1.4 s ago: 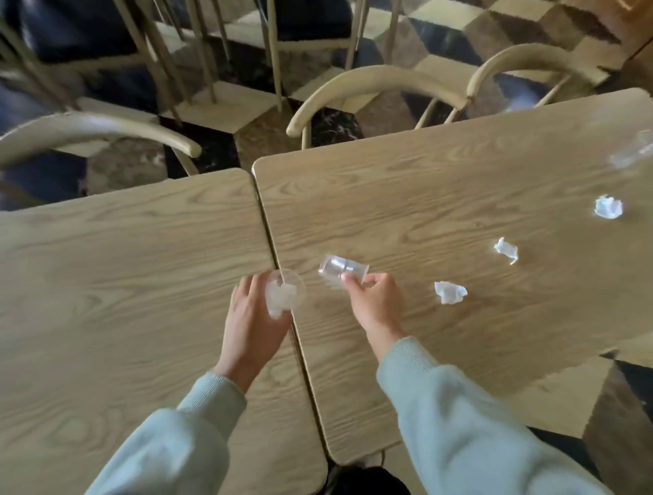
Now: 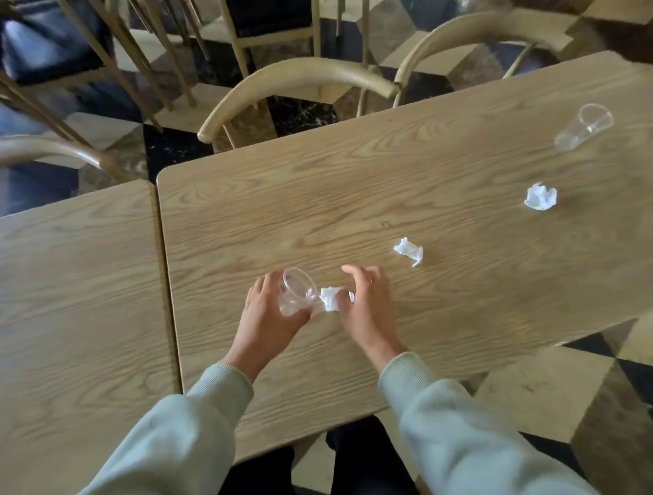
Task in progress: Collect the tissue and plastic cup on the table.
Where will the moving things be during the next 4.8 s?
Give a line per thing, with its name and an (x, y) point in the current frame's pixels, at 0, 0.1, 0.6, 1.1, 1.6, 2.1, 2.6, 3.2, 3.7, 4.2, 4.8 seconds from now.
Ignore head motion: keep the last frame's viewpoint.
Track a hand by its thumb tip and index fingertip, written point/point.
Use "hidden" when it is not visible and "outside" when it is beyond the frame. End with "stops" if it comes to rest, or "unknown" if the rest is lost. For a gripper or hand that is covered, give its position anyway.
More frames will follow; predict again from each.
clear plastic cup with tissue inside: (296, 292) (290, 295) (294, 307) (350, 269) (384, 257) (470, 219) (537, 199) (561, 172) (557, 176) (597, 194) outside
small twisted white tissue: (409, 251) (409, 251) (409, 251) (405, 248) (392, 228) hidden hidden hidden hidden hidden hidden
crumpled white tissue ball: (541, 197) (541, 197) (541, 197) (541, 197) (541, 197) (537, 189) (547, 174) hidden hidden hidden hidden
empty clear plastic cup: (584, 127) (584, 127) (584, 127) (584, 127) (584, 127) (584, 127) (584, 127) (584, 127) (617, 129) (617, 181) outside
left hand: (311, 308)/(289, 277) (305, 310)/(282, 274) (304, 326)/(293, 284) (361, 287)/(342, 250) (396, 271)/(371, 242) (484, 233)/(457, 211) (553, 207)/(525, 194) (577, 185)/(546, 165) (572, 189)/(542, 162) (622, 208)/(597, 173) outside
right hand: (343, 290)/(344, 270) (335, 304)/(335, 281) (300, 305)/(302, 296) (404, 256)/(403, 246) (405, 232)/(400, 230) (537, 194)/(541, 175) (567, 175)/(567, 171) (591, 130)/(604, 82) (652, 115)/(620, 109) (632, 178)/(609, 161) outside

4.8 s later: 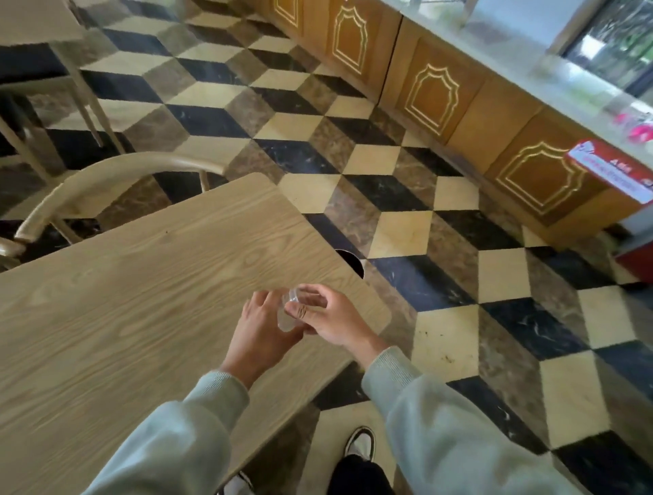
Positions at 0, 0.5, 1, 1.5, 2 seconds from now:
clear plastic cup with tissue inside: (288, 314) (408, 281) (409, 258) (368, 254) (350, 270)
empty clear plastic cup: (296, 303) (415, 271) (417, 259) (372, 251) hidden
left hand: (308, 325)/(290, 289) (421, 297)/(400, 259) (388, 250)/(377, 238) (358, 245)/(344, 243) (344, 269)/(330, 274)
right hand: (284, 303)/(296, 286) (414, 271)/(420, 255) (412, 251)/(419, 249) (372, 254)/(374, 253) (356, 272)/(355, 263)

